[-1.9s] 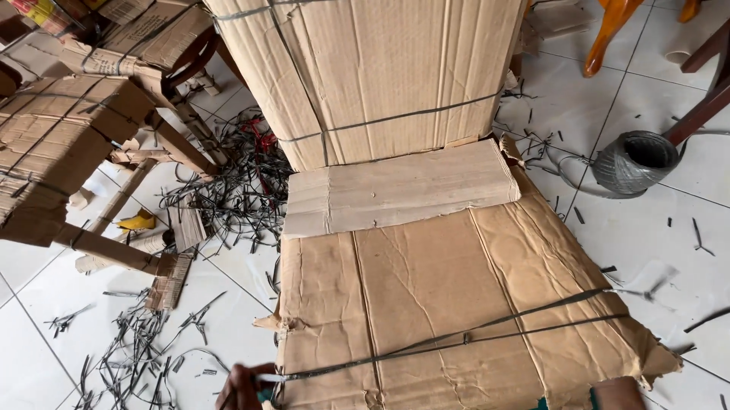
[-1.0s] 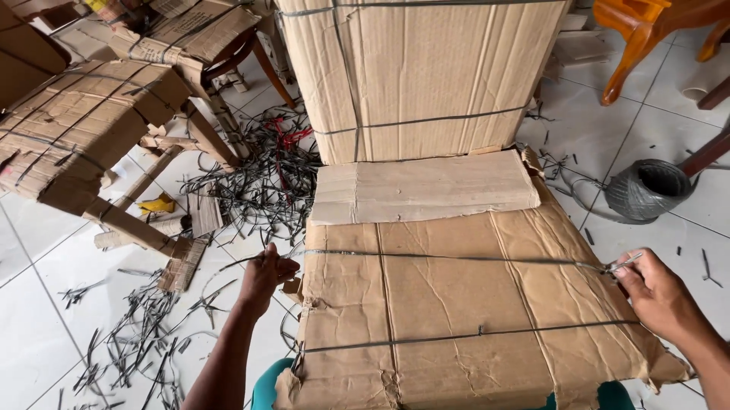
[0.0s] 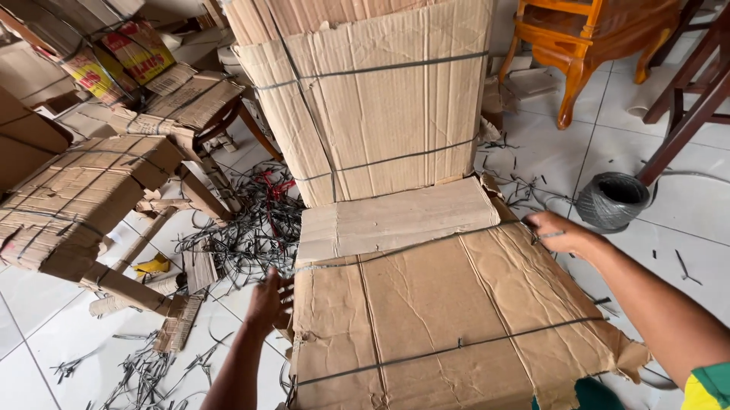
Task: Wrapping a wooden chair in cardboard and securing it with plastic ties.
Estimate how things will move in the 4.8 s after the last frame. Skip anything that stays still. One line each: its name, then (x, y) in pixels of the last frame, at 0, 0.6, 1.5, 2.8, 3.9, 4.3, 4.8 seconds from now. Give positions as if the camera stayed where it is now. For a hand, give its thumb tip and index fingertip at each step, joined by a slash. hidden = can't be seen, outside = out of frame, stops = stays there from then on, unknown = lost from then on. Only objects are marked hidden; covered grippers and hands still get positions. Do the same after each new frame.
grey plastic tie: (408, 247) (399, 247) (396, 250) (396, 219) (358, 221) (351, 219) (348, 230)
left hand: (271, 269)/(286, 287) (293, 266)/(306, 288) (249, 244)/(267, 253) (254, 246)/(274, 262) (188, 250)/(210, 265) (187, 246)/(211, 257) (230, 242)/(239, 245)
right hand: (533, 230)/(525, 237) (517, 222)/(513, 225) (521, 205)/(517, 206) (505, 195)/(498, 193) (448, 186)/(433, 171) (278, 249)/(269, 229) (249, 227)/(261, 249)

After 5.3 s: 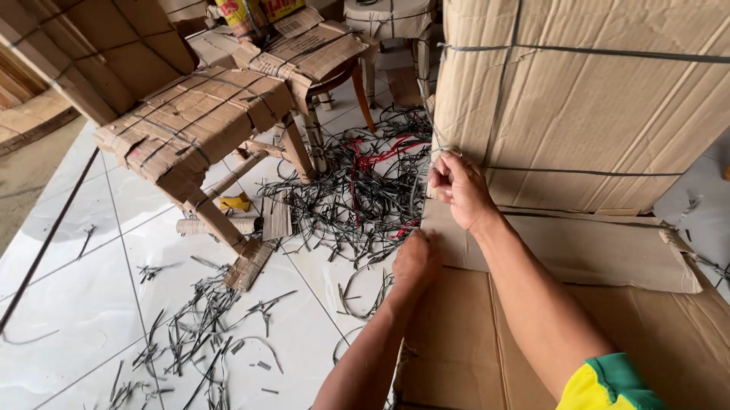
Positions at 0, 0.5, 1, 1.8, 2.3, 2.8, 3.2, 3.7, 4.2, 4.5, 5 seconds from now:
grey plastic tie: (439, 182) (519, 217) (523, 215) (530, 218) (556, 225) (548, 220) (492, 218) (545, 233) (536, 236) (546, 220) (558, 221)
left hand: (434, 233)/(425, 240) (423, 211)/(421, 211) (429, 220)/(428, 228) (439, 221)/(441, 230) (463, 214)/(475, 221) (444, 207)/(460, 225) (438, 208)/(455, 222) (433, 206)/(452, 220) (456, 211)/(456, 235) (436, 205)/(453, 215) (400, 201)/(422, 207)
right hand: (441, 151)/(444, 170) (417, 161)/(424, 180) (429, 150)/(406, 147) (411, 223)/(415, 166) (610, 284)/(610, 267) (609, 276)/(608, 269) (520, 234)/(518, 208) (471, 263)/(469, 226) (444, 203)/(439, 201) (463, 188)/(462, 203) (478, 210)/(478, 213)

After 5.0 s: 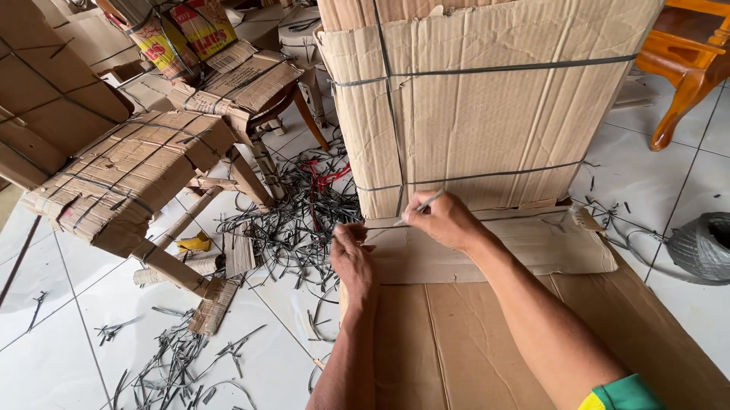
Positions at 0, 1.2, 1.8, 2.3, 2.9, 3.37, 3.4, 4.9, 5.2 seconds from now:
grey plastic tie: (485, 220) (474, 224) (467, 223) (468, 212) (457, 213) (457, 214) (458, 215) (472, 209) (475, 208)
left hand: (336, 223)/(362, 224) (386, 252)/(360, 254) (361, 248)/(358, 253) (356, 245)/(351, 249) (396, 252)/(374, 254) (378, 233)/(357, 243) (376, 232)/(358, 242) (411, 228)/(406, 237) (405, 222)/(404, 234)
right hand: (409, 221)/(411, 223) (405, 228)/(410, 231) (402, 230)/(409, 234) (408, 226)/(402, 222) (402, 225)/(402, 223) (407, 218)/(406, 222) (408, 218)/(406, 222) (404, 214)/(405, 216) (407, 218)/(406, 203)

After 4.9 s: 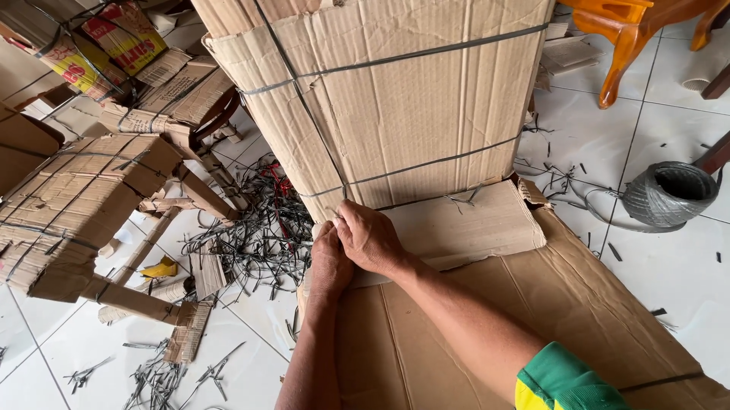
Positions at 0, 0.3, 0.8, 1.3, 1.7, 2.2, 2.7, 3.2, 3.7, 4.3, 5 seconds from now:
grey plastic tie: (411, 203) (412, 202) (412, 201) (412, 204) (388, 205) (419, 198) (429, 203) (430, 206) (430, 205) (438, 209) (437, 219)
left hand: (355, 231)/(353, 240) (347, 226)/(349, 238) (336, 223)/(347, 236) (326, 220)/(340, 232) (324, 225)/(343, 237) (334, 227)/(350, 237) (344, 230)/(354, 242) (344, 230)/(354, 241) (338, 229)/(352, 241) stops
right hand: (341, 220)/(342, 222) (343, 224)/(340, 209) (347, 217)/(343, 205) (346, 229)/(339, 216) (426, 197)/(410, 180) (507, 172)/(510, 166) (532, 174)/(528, 174) (538, 182)/(531, 187) (537, 185)/(534, 186) (549, 194)/(547, 194) (551, 201)/(544, 204)

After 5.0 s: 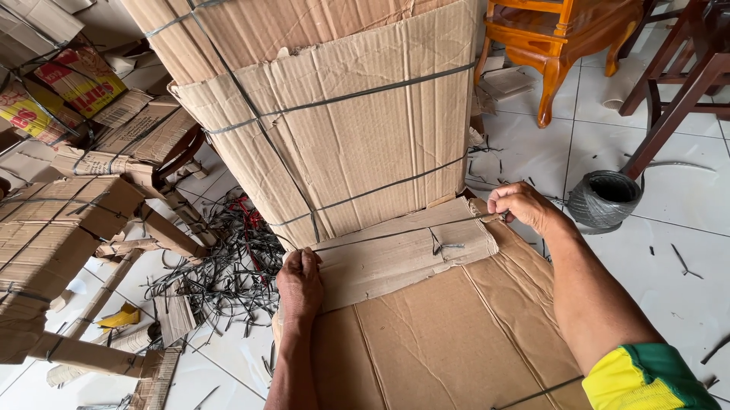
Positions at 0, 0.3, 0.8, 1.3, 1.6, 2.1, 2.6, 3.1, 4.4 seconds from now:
grey plastic tie: (399, 232) (393, 232) (378, 234) (381, 244) (377, 246) (373, 231) (379, 233) (394, 234) (387, 255)
left hand: (307, 250)/(320, 264) (300, 253)/(313, 270) (289, 260)/(298, 277) (295, 259)/(300, 276) (298, 260)/(304, 276) (283, 259)/(292, 276) (284, 259)/(292, 281) (312, 259)/(312, 278) (330, 253)/(329, 268)
right hand: (497, 208)/(492, 212) (478, 203)/(484, 209) (457, 204)/(452, 186) (318, 272)/(295, 258) (322, 275)/(295, 267) (472, 207)/(459, 185) (463, 214)/(459, 207) (499, 211)/(491, 210) (315, 275)/(308, 273)

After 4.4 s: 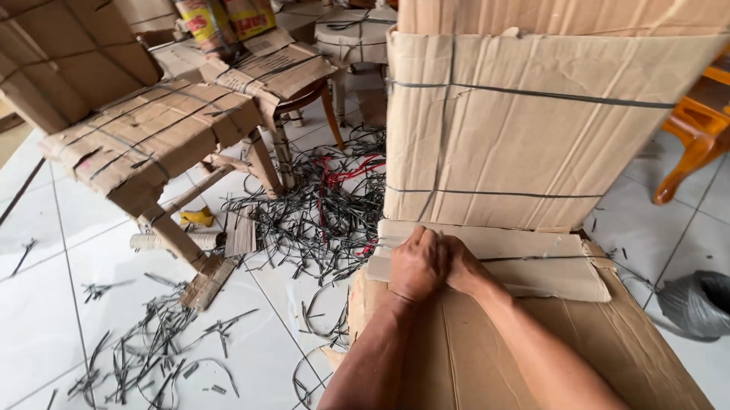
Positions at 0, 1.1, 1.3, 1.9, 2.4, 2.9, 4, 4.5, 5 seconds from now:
grey plastic tie: (496, 260) (485, 258) (489, 257) (497, 260) (494, 257) (500, 259) (497, 251) (481, 248) (490, 254)
left hand: (441, 236)/(434, 249) (362, 253)/(364, 254) (369, 246)/(372, 238) (426, 243)/(428, 252) (427, 238)/(429, 249) (443, 241)/(430, 232) (396, 231)/(405, 230) (364, 231)/(368, 234) (367, 237)/(367, 243)
right hand: (413, 251)/(405, 247) (414, 240)/(415, 256) (426, 230)/(424, 246) (432, 227)/(430, 220) (432, 222)/(425, 235) (436, 219)/(430, 233) (443, 217)/(437, 227) (417, 240)/(417, 246) (425, 239)/(423, 244)

